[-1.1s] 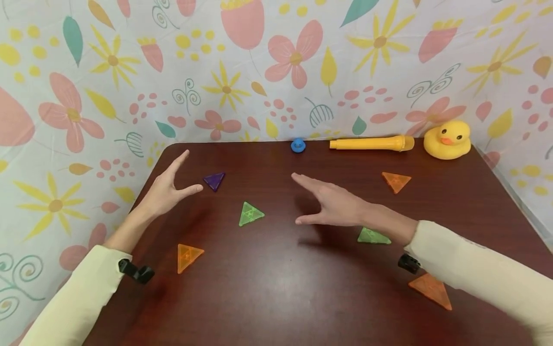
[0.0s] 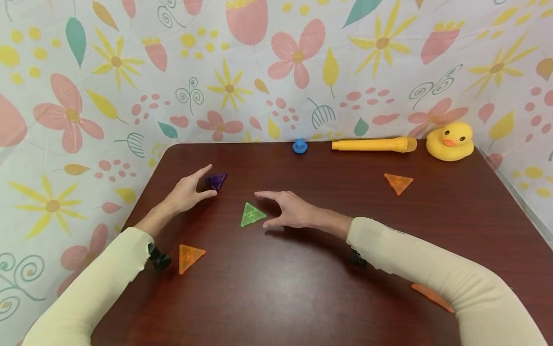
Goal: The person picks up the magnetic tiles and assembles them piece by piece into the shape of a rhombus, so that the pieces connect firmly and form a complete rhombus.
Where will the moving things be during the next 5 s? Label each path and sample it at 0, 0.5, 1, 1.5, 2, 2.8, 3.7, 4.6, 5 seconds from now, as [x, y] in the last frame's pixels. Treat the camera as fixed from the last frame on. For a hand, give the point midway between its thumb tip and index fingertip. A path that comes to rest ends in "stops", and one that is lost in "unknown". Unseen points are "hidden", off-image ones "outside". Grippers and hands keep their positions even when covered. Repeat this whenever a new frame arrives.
right hand: [268, 209] [264, 212] [259, 212] [259, 214] [261, 215] [254, 216] [261, 215] [265, 213] [265, 214]

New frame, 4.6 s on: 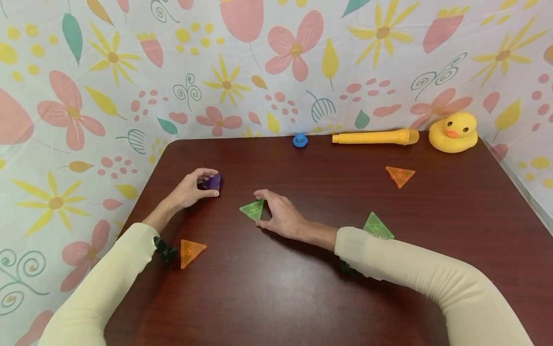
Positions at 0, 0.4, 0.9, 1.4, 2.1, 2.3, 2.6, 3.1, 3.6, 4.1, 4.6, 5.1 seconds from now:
purple triangular magnetic tile: [213, 182] [211, 182] [214, 186] [224, 189] [246, 194] [247, 194] [248, 195] stops
left hand: [226, 183] [226, 182] [223, 182] [233, 183] [254, 188] [255, 190] [255, 191] [257, 194] stops
right hand: [264, 209] [265, 210] [265, 209] [266, 209] [266, 208] [266, 208] [265, 208] [266, 208] [266, 208] [266, 202] stops

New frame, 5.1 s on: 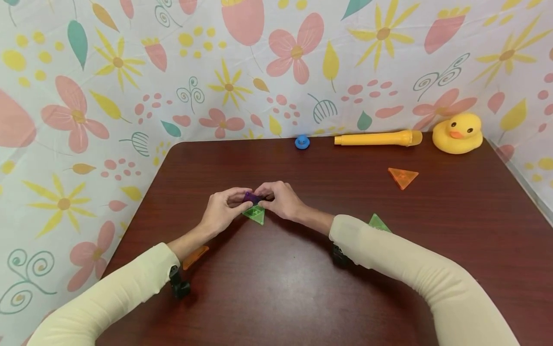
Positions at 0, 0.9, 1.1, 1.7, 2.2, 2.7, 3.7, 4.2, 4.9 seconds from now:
orange triangular magnetic tile: [195, 257] [195, 257] [195, 257] [195, 257] [195, 257] [195, 257] [201, 244] [214, 238] [218, 233]
left hand: [261, 197] [246, 193] [238, 196] [220, 214] [211, 235] [208, 247] [210, 247] [222, 241] [227, 233]

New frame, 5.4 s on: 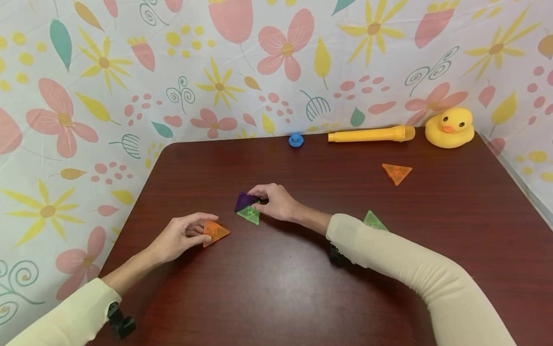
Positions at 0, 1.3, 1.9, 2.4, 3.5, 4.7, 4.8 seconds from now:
orange triangular magnetic tile: [214, 232] [229, 226] [231, 222] [233, 221] [239, 215] [245, 217] [246, 217]
left hand: [224, 230] [237, 217] [238, 210] [239, 209] [241, 215] [246, 214] [247, 214]
right hand: [259, 202] [253, 217] [249, 225] [250, 223] [254, 220] [262, 197] [262, 199]

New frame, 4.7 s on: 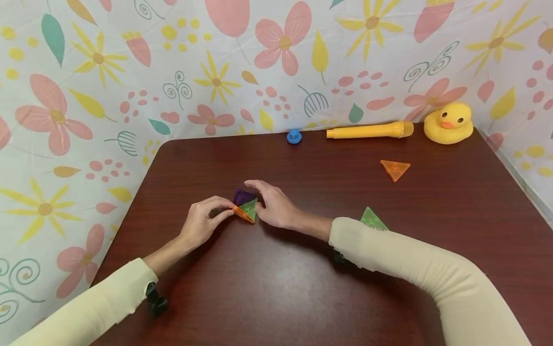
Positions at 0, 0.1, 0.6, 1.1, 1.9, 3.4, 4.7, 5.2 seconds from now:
left hand: [243, 211] [244, 211] [244, 210] [243, 210] [243, 209] [246, 209] [248, 207] [256, 159]
right hand: [260, 193] [259, 196] [257, 201] [257, 202] [252, 200] [255, 206] [290, 191] [336, 177]

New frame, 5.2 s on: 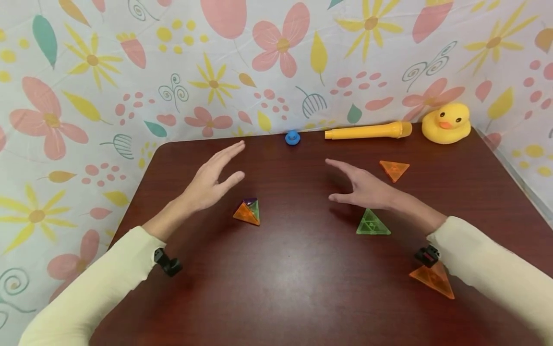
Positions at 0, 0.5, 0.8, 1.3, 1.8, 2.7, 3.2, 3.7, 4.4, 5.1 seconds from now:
green triangular magnetic tile: [372, 224] [372, 224] [372, 224] [380, 221] [378, 223] [364, 219] [356, 219] [351, 219] [351, 222] [352, 225]
orange triangular magnetic tile: [394, 169] [394, 169] [394, 169] [394, 169] [396, 168] [396, 167] [395, 167] [393, 166] [389, 171] [380, 169]
left hand: [255, 161] [342, 191] [378, 228] [384, 243] [381, 244] [370, 236] [361, 231] stops
right hand: [336, 179] [375, 163] [386, 162] [399, 163] [402, 167] [400, 171] [399, 171] [398, 170] [400, 170] [389, 166]

